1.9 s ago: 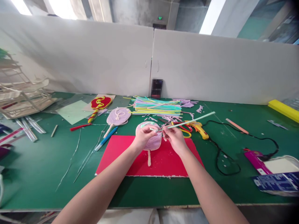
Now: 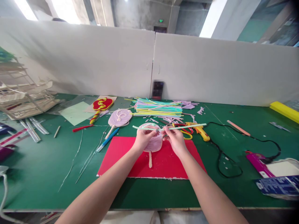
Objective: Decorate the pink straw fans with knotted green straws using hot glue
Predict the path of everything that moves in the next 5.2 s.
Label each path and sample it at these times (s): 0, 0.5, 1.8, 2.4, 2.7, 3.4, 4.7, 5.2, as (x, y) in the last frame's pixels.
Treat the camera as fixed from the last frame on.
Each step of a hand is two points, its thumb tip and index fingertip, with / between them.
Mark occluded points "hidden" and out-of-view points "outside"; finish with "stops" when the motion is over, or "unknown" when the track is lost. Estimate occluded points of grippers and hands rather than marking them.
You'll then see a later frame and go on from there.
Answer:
light green straw (pipe cleaner): (170, 129) (178, 126) (192, 128) (183, 126) (182, 126) (184, 116) (180, 111) (187, 115)
left hand: (158, 130)/(158, 130) (148, 123)/(147, 125) (156, 129)/(155, 128) (157, 131)/(155, 132) (156, 130)/(156, 131) (162, 139)/(159, 139) (162, 140)/(159, 140) (160, 133)/(161, 139)
right hand: (166, 128)/(164, 129) (174, 124)/(172, 127) (167, 128)/(166, 129) (166, 129)/(165, 129) (165, 130)/(164, 132) (166, 130)/(167, 132) (165, 130)/(166, 135) (168, 127)/(168, 131)

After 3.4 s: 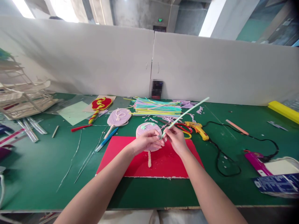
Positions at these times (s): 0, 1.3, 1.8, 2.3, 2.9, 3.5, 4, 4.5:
light green straw (pipe cleaner): (183, 115) (179, 110) (186, 115) (184, 110) (183, 111) (184, 109) (184, 109) (181, 116)

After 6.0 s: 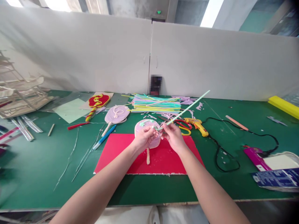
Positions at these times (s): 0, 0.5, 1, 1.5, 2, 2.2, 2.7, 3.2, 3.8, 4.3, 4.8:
light green straw (pipe cleaner): (183, 112) (185, 112) (178, 105) (184, 106) (180, 106) (180, 103) (162, 102) (177, 102) (170, 104) (161, 111) (162, 108)
left hand: (156, 128)/(155, 131) (155, 126)/(154, 130) (155, 129)/(156, 132) (156, 128)/(157, 132) (156, 129)/(157, 134) (157, 132)/(158, 136) (159, 133)/(157, 138) (157, 128)/(153, 134) (156, 127)/(154, 134) (158, 131)/(154, 137) (157, 131)/(158, 130)
right hand: (164, 125)/(163, 128) (162, 126)/(161, 129) (162, 126)/(162, 131) (161, 126)/(162, 130) (161, 127)/(161, 131) (163, 126)/(163, 128) (161, 129)/(160, 131) (160, 128)/(162, 129) (159, 130)/(160, 127) (158, 135)/(158, 133) (156, 135)/(156, 134)

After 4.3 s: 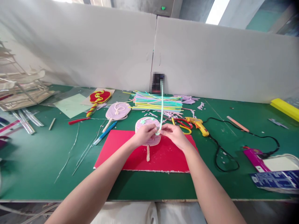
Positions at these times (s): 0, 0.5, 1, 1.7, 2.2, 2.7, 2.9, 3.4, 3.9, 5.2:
light green straw (pipe cleaner): (162, 109) (163, 105) (153, 99) (152, 101) (136, 110) (154, 101) (179, 112) (142, 102) (134, 109) (122, 106)
left hand: (159, 129)/(154, 135) (158, 129)/(159, 128) (156, 127)/(155, 127) (157, 128)/(156, 128) (155, 123)/(153, 123) (157, 129)/(157, 128) (159, 130)/(159, 128) (159, 129)/(156, 129) (158, 126)/(154, 125) (152, 124)/(150, 126)

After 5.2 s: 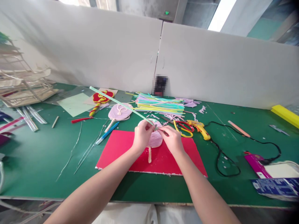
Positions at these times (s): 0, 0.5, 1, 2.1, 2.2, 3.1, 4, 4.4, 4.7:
light green straw (pipe cleaner): (126, 107) (129, 101) (135, 102) (119, 120) (123, 120) (116, 122) (117, 126) (126, 125) (135, 121)

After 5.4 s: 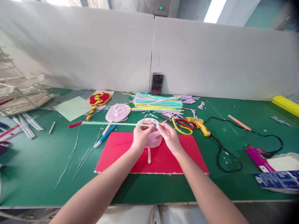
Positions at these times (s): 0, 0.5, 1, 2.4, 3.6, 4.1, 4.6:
light green straw (pipe cleaner): (121, 124) (118, 125) (123, 126) (121, 119) (139, 155) (167, 159) (174, 100)
left hand: (156, 125)/(152, 125) (157, 127)/(153, 127) (157, 127)/(152, 128) (156, 124)/(153, 125) (162, 132)/(165, 136) (165, 142)/(160, 146) (170, 125)/(165, 128)
right hand: (158, 127)/(156, 126) (158, 128)/(159, 133) (159, 128)/(160, 134) (159, 126)/(159, 133) (170, 122)/(172, 130) (168, 124)/(170, 130) (166, 126)/(165, 131)

